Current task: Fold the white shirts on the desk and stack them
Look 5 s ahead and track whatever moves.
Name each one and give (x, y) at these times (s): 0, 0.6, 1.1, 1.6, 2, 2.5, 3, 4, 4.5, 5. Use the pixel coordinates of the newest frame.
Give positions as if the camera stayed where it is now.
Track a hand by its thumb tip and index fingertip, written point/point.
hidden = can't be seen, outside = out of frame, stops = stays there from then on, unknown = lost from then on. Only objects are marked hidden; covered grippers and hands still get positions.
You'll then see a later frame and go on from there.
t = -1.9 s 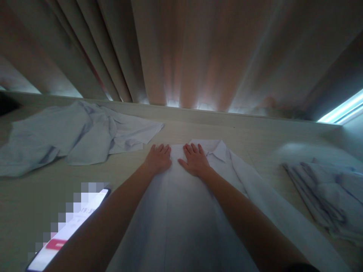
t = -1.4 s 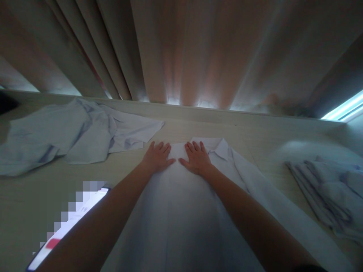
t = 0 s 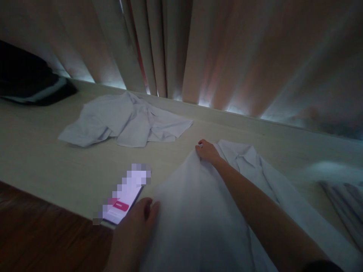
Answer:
left hand: (155, 205)/(156, 208) (136, 201)/(136, 193) (159, 191)/(158, 185) (158, 185)/(158, 193) (155, 187)/(157, 194) (181, 213)/(179, 196) (183, 217)/(176, 192) (184, 220)/(180, 193) (184, 221)/(181, 195) (184, 220)/(183, 195)
right hand: (199, 146)/(199, 145) (197, 147)/(199, 144) (198, 144)/(200, 141) (198, 145)/(198, 142) (200, 144)/(199, 141) (205, 142)/(202, 140) (202, 149)/(201, 147) (203, 152)/(204, 142) (208, 149)/(208, 140) (218, 147)/(217, 138)

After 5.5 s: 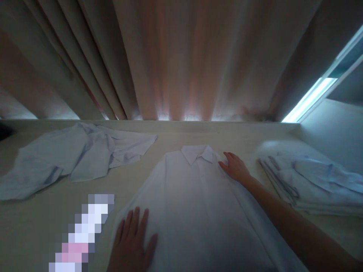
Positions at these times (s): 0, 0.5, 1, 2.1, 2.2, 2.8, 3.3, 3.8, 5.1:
white long-sleeved collared shirt: (200, 215) (203, 208) (205, 212) (205, 220) (206, 220) (211, 230) (212, 227) (211, 227) (192, 208)
right hand: (220, 162)/(223, 153) (218, 160)/(218, 157) (226, 163)/(229, 158) (235, 186)/(230, 179) (235, 186)/(232, 180) (251, 173)/(246, 172) (256, 169)/(251, 167) (251, 170)/(246, 169) (181, 164)/(181, 156)

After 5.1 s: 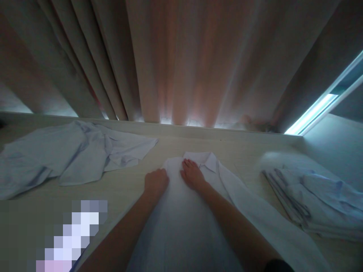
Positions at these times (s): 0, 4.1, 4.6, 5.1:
white long-sleeved collared shirt: (193, 223) outside outside (198, 235)
right hand: (182, 171)/(182, 163) outside (203, 270)/outside (187, 176)/(188, 174)

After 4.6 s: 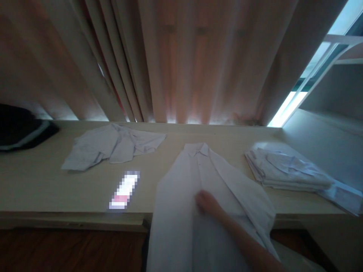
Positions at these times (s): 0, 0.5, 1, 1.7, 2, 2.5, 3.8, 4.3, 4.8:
white long-sleeved collared shirt: (204, 208) (195, 189) (191, 182) (186, 180) (185, 179) (186, 181) (185, 182) (192, 183) (191, 183)
right hand: (196, 196)/(196, 201) (188, 157)/(188, 155) (185, 156)/(184, 152) (176, 149)/(173, 148) (175, 147)/(172, 147) (173, 149)/(171, 147) (175, 150)/(174, 153) (176, 149)/(177, 153) (181, 153)/(181, 152)

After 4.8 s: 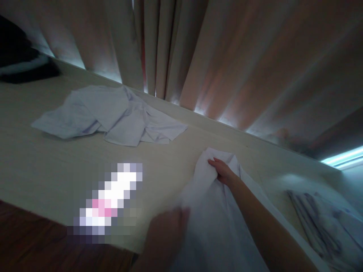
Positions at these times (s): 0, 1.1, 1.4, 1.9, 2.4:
white long-sleeved collared shirt: (221, 223) (223, 227) (225, 226) (217, 220) (214, 218)
left hand: (185, 208)/(184, 221) (185, 193)/(190, 202) (184, 195)/(186, 196) (174, 184)/(174, 191) (169, 187)/(169, 193)
right hand: (207, 161)/(206, 159) (208, 159)/(207, 157) (208, 154)/(205, 153) (199, 151)/(197, 147) (197, 149)/(194, 149)

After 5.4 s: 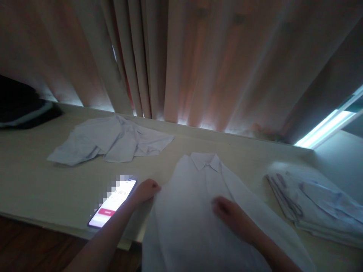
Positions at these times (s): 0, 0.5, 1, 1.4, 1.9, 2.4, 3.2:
white long-sleeved collared shirt: (207, 218) (195, 208) (193, 206) (194, 207) (201, 211) (196, 208) (193, 208)
left hand: (159, 187)/(156, 194) (155, 190)/(154, 196) (158, 189)/(160, 187) (163, 200)/(162, 187) (164, 199)/(158, 203) (154, 194)/(151, 203) (149, 185)/(149, 191)
right hand: (213, 208)/(211, 206) (184, 160)/(182, 157) (178, 156)/(177, 156) (177, 156)/(178, 155) (191, 173)/(191, 173) (179, 160)/(181, 158) (177, 155)/(175, 153)

